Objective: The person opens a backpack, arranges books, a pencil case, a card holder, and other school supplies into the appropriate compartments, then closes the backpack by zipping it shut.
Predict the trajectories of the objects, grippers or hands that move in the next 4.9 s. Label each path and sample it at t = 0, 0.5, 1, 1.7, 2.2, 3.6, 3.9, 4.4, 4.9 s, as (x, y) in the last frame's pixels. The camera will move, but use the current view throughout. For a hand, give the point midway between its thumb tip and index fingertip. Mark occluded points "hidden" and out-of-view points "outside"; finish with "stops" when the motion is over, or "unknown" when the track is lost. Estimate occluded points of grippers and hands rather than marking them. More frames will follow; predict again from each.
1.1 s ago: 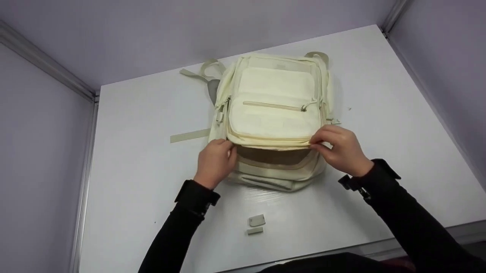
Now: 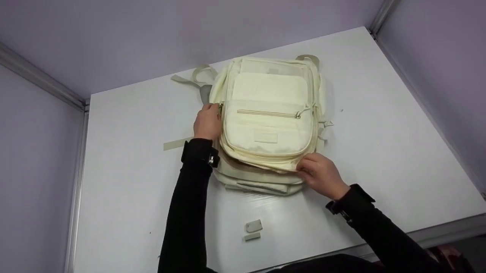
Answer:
left hand: (220, 108) (221, 110) (220, 111) (216, 119) (215, 134) (239, 178) (252, 182) (277, 185) (293, 185)

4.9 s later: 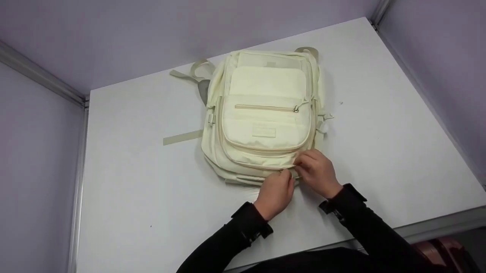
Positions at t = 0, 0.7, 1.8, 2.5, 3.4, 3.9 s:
left hand: (292, 178) (294, 180) (263, 165) (250, 158) stops
right hand: (294, 164) (295, 169) (293, 176) (296, 175) (323, 155) (328, 141)

